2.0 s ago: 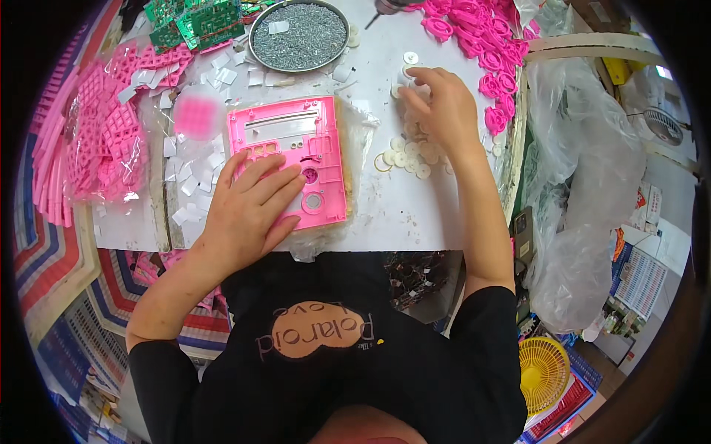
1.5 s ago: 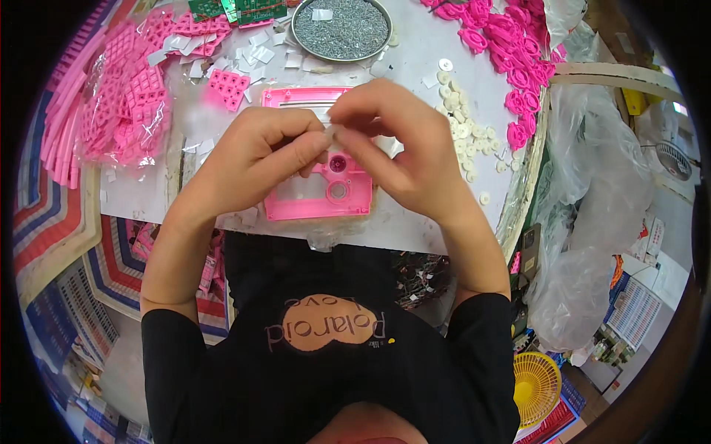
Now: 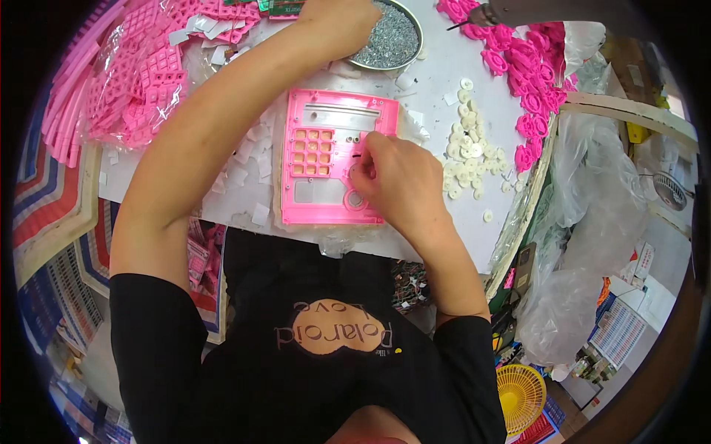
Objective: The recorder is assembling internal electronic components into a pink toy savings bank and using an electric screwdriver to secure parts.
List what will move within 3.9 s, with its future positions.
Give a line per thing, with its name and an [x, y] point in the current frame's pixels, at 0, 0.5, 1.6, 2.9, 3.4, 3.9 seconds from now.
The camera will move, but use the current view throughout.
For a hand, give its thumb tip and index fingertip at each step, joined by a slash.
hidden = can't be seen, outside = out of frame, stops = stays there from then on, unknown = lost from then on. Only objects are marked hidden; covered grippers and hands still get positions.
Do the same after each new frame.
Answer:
gray electric screwdriver: [555, 9] [569, 36] [546, 215] [573, 141] [593, 65] [593, 65]
pink button keypad: [252, 80] [252, 80] [252, 80] [258, 85] [292, 184] [319, 149]
left hand: [363, 28]/[357, 26] [382, 30]/[371, 29] [345, 207]/[354, 180] [264, 90]/[269, 72] [286, 176]/[289, 158] [240, 86]/[236, 61]
right hand: [360, 166]/[374, 162] [588, 28]/[580, 2] [464, 206]/[472, 158] [516, 135]/[514, 82] [316, 205]/[313, 180] [320, 145]/[322, 116]

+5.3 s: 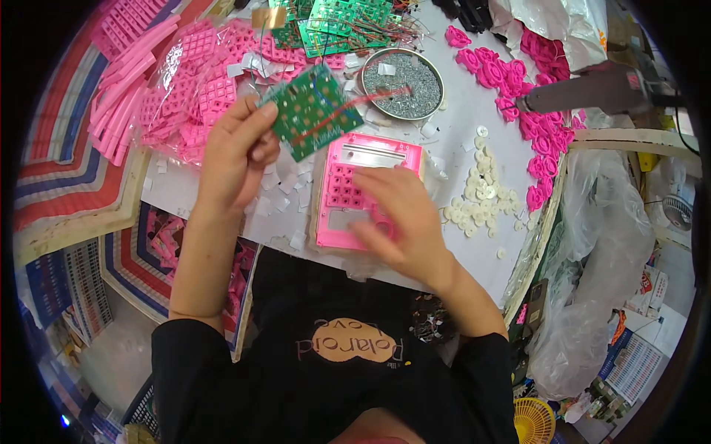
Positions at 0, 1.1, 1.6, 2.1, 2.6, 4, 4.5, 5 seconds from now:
green and brown circuit board with wires: [311, 111] [365, 226] [307, 204] [309, 190] [312, 190] [344, 249] [371, 291] [357, 202]
left hand: [271, 105]/[266, 115] [331, 224]/[336, 209] [274, 198]/[288, 180] [285, 199]/[295, 166] [288, 198]/[313, 164] [313, 256]/[345, 243] [338, 289]/[361, 278] [330, 274]/[344, 238]
right hand: [353, 231]/[356, 172] [344, 179]/[340, 176] [330, 187]/[327, 204] [355, 207]/[345, 193] [367, 194]/[349, 188] [512, 285]/[516, 259] [361, 315]/[334, 251] [362, 195]/[358, 181]

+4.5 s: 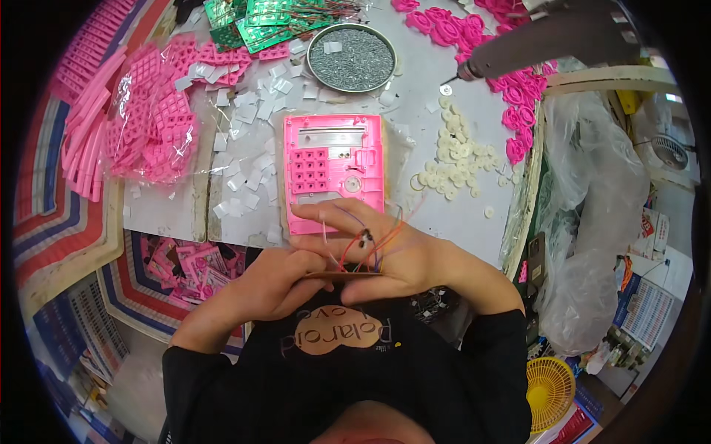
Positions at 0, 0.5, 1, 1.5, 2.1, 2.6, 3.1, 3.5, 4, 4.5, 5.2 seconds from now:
gray electric screwdriver: [561, 37] [561, 37] [561, 37] [561, 37] [561, 37] [538, 28] [503, 126] [458, 189] [438, 182] [377, 189] [446, 192]
green and brown circuit board with wires: [342, 274] [323, 186] [318, 171] stops
white square backing paper: hidden [313, 244] [320, 223] [326, 227] stops
left hand: [319, 277]/[338, 261] [309, 263]/[319, 224] [299, 279]/[294, 229] [309, 241]/[309, 193] [350, 63]/[349, 61] [357, 38]/[349, 36] [335, 176]/[327, 169] [326, 218]/[324, 209] [311, 193]/[309, 186] [299, 205]/[302, 196] [322, 202]/[323, 194]
right hand: [342, 300]/[302, 239] [326, 177]/[320, 164] [314, 159]/[311, 143] [330, 207]/[325, 163] [311, 236]/[316, 184] [520, 25]/outside [482, 166]/[457, 128] [422, 259]/[401, 209] [354, 227]/[353, 193] [303, 215]/[313, 191] [364, 232]/[359, 200]

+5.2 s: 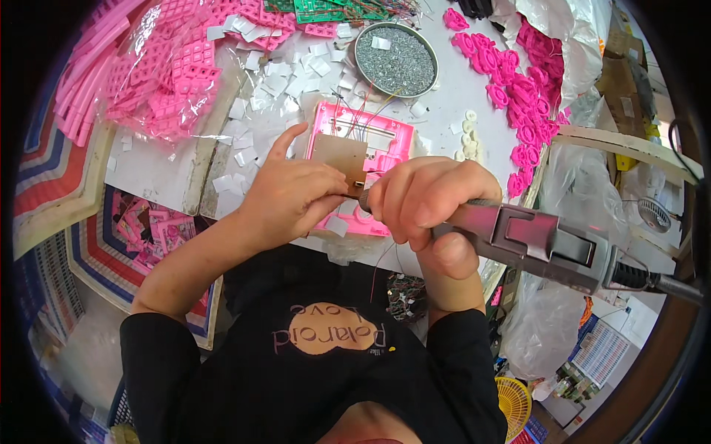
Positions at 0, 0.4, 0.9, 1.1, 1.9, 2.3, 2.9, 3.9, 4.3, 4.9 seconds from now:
gray electric screwdriver: [511, 234] [503, 174] [466, 159] [538, 198] [490, 175] [439, 141] [561, 68] [617, 127] stops
left hand: [336, 198]/[341, 191] [390, 50]/[383, 50] [405, 48]/[392, 46] [358, 130]/[354, 123] [316, 204]/[308, 185] [307, 211]/[305, 194] [336, 221]/[333, 215] [320, 198]/[323, 188] [333, 199]/[332, 188] [325, 195]/[324, 184]
right hand: [433, 254]/[425, 220] [420, 165]/[416, 147] [366, 156]/[379, 143] [470, 200]/[462, 163] [365, 160]/[365, 138] [312, 144]/[323, 136] [423, 119]/[483, 60] [345, 193]/[349, 185] stops

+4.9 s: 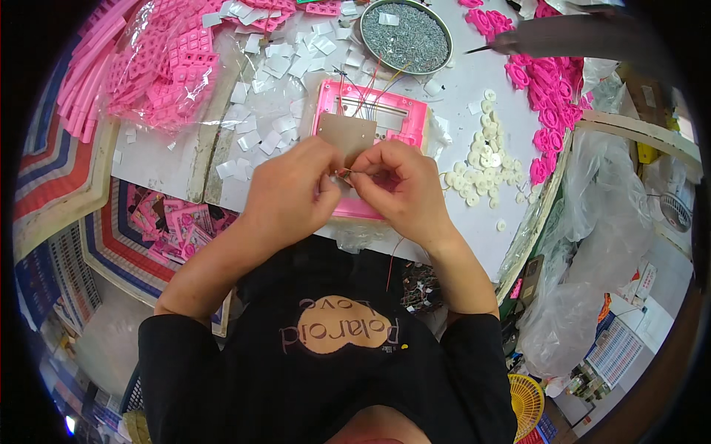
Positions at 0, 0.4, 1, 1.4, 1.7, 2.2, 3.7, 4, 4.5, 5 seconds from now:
left hand: [333, 178]/[332, 166] [327, 182]/[325, 171] [328, 185]/[326, 179] [336, 185]/[338, 177] [336, 183]/[339, 176] [324, 175]/[328, 173] [322, 160]/[329, 146] [289, 180]/[275, 160] [280, 204]/[273, 214] [310, 153]/[318, 168]
right hand: [355, 179]/[359, 173] [353, 179]/[358, 173] [358, 175]/[352, 162] [354, 188]/[354, 171] [353, 188]/[355, 173] [346, 197]/[346, 187] [350, 218]/[334, 194] [351, 222]/[334, 193] [339, 209]/[329, 180] [344, 224]/[336, 193]

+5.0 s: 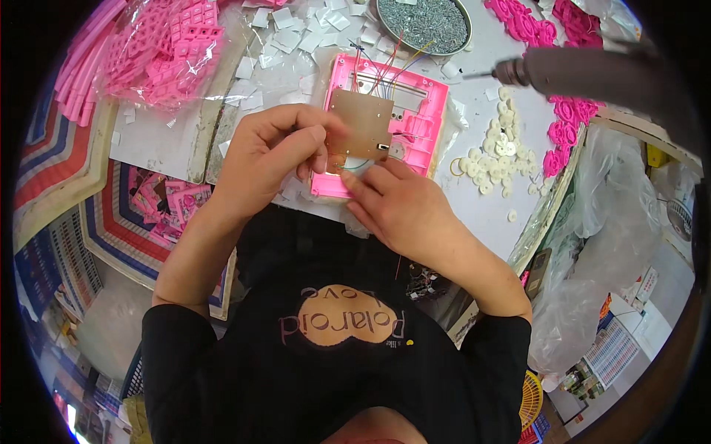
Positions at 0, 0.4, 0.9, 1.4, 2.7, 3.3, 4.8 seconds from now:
left hand: [320, 131]/[328, 147] [335, 156]/[347, 165] [334, 161]/[352, 163] [345, 193]/[352, 182] [351, 215]/[385, 201] [363, 223]/[391, 205] [370, 85]/[369, 76]
right hand: [353, 207]/[345, 175] [350, 199]/[346, 169] [353, 195]/[351, 159] [398, 173]/[396, 163] [397, 213]/[401, 200] [420, 133]/[416, 122] [384, 92]/[395, 90]

